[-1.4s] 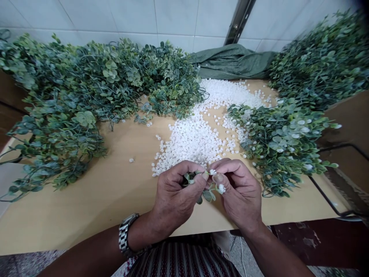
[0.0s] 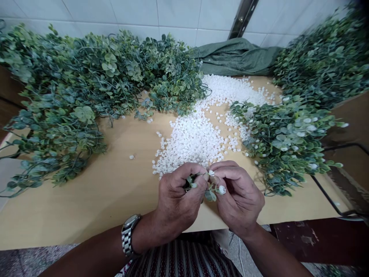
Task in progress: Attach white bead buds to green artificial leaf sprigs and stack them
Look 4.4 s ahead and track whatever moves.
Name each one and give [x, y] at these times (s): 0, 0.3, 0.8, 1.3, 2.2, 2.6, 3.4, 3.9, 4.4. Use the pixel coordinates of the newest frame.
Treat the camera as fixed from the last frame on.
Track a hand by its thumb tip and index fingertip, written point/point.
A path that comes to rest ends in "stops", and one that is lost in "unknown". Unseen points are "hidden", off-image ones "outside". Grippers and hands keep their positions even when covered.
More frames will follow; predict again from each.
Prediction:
green leaf sprig with white buds: [206, 187] [205, 181] [221, 176] [236, 169] [245, 170] [243, 170] [249, 172] [254, 171] [254, 170]
white bead bud: [212, 173] [212, 170] [227, 165] [243, 155] [251, 158] [249, 161] [256, 160] [262, 158] [260, 158]
left hand: [205, 176]/[210, 185] [208, 172]/[211, 182] [228, 166]/[226, 176] [243, 156]/[240, 166] [250, 158]/[250, 170] [247, 159]/[249, 170] [250, 160]/[254, 170] [251, 161]/[254, 170] [247, 160]/[253, 167]
right hand: [213, 179]/[210, 179] [214, 176]/[213, 177] [228, 168]/[227, 169] [243, 158]/[241, 160] [250, 162]/[251, 161] [251, 160]/[246, 164] [257, 161]/[259, 165] [268, 160]/[265, 166] [260, 162]/[265, 166]

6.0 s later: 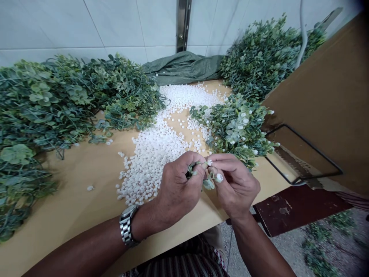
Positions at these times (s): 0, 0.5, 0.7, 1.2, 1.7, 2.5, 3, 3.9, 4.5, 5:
green leaf sprig with white buds: [205, 175] [203, 173] [204, 174] [202, 176] [202, 176] [198, 174] [197, 173] [183, 181] [149, 194] [148, 197]
left hand: [200, 166]/[205, 175] [197, 168]/[205, 171] [197, 169]/[205, 172] [198, 166]/[204, 177] [198, 163]/[203, 175] [194, 160]/[198, 173] [194, 160]/[199, 169] [189, 180]/[191, 182] [155, 177]/[151, 179] [154, 179]/[154, 180]
right hand: [211, 170]/[209, 169] [209, 169]/[207, 163] [209, 170]/[206, 161] [210, 170]/[203, 163] [211, 172]/[202, 159] [205, 178]/[198, 157] [204, 177]/[198, 158] [191, 172]/[193, 180] [187, 171]/[185, 176] [177, 182]/[177, 189]

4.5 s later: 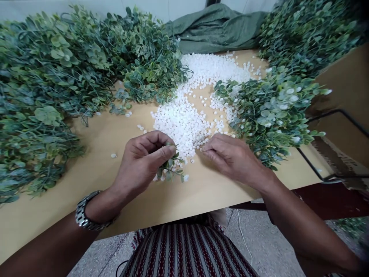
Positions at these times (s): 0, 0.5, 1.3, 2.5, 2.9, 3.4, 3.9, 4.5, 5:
green leaf sprig with white buds: [172, 165] [170, 168] [199, 181] [204, 183] [203, 182] [203, 185] [205, 185] [209, 185] [209, 185]
left hand: [178, 149]/[174, 151] [176, 152]/[176, 153] [198, 166]/[204, 175] [197, 167]/[205, 176] [197, 166]/[204, 176] [197, 168]/[202, 178] [197, 167]/[202, 178] [198, 166]/[206, 176] [200, 165]/[206, 174]
right hand: [209, 149]/[206, 154] [196, 159]/[194, 166] [205, 162]/[208, 164] [209, 162]/[210, 164] [207, 161]/[209, 164] [206, 164]/[207, 166] [208, 163]/[209, 165] stops

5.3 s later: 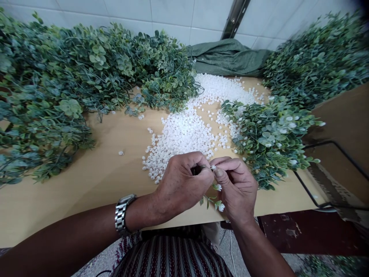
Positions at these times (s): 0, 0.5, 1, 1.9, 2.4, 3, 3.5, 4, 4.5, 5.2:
green leaf sprig with white buds: [213, 192] [222, 191] [224, 189] [226, 185] [224, 183] [223, 183] [224, 184] [222, 178] [220, 159] [213, 166]
white bead bud: [213, 167] [224, 162] [227, 160] [227, 160] [226, 160] [226, 159] [225, 160] [223, 158] hidden hidden
left hand: [205, 172]/[210, 181] [213, 167]/[219, 177] [217, 165]/[220, 177] [217, 164]/[222, 174] [216, 162]/[221, 173] [215, 163]/[220, 174] [215, 164]/[221, 175] [217, 160]/[221, 169] [221, 152]/[212, 150] [229, 173]/[222, 174]
right hand: [214, 168]/[216, 172] [225, 162]/[227, 168] [229, 160]/[231, 167] [227, 164]/[230, 167] [225, 166]/[227, 166] [226, 165]/[228, 165] [225, 167]/[225, 166] [230, 165]/[226, 159] [231, 169]/[233, 164] [227, 170]/[229, 166]

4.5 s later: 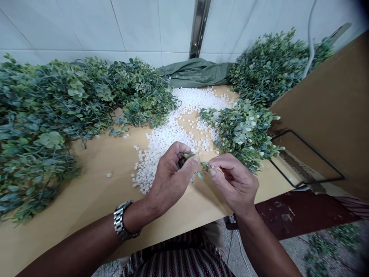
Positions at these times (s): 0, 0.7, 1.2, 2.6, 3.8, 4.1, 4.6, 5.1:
green leaf sprig with white buds: [199, 165] [195, 172] [194, 170] hidden hidden hidden hidden hidden
green leaf sprig with looped stem: hidden hidden hidden [7, 208] [108, 190] [131, 190] [144, 197] [126, 195]
left hand: [198, 159]/[191, 159] [208, 176]/[203, 178] [196, 174]/[196, 180] outside/[20, 206] [102, 191]/[105, 186] [136, 196]/[131, 191] [154, 201]/[151, 194] [142, 193]/[139, 193]

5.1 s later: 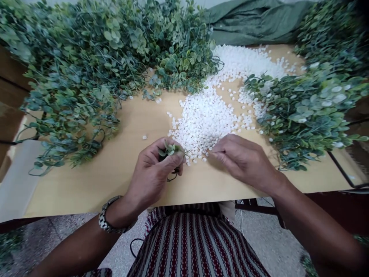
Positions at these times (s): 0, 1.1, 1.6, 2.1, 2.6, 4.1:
green leaf sprig with looped stem: [171, 154] [203, 160] [209, 160] stops
left hand: [186, 154]/[183, 154] [218, 161]/[213, 165] [222, 160]/[218, 165] [218, 159]/[219, 164] stops
right hand: [218, 152]/[213, 156] [224, 159]/[224, 162] [227, 158]/[229, 162] [226, 158]/[228, 161] [223, 161]/[223, 160] [224, 165]/[220, 163]

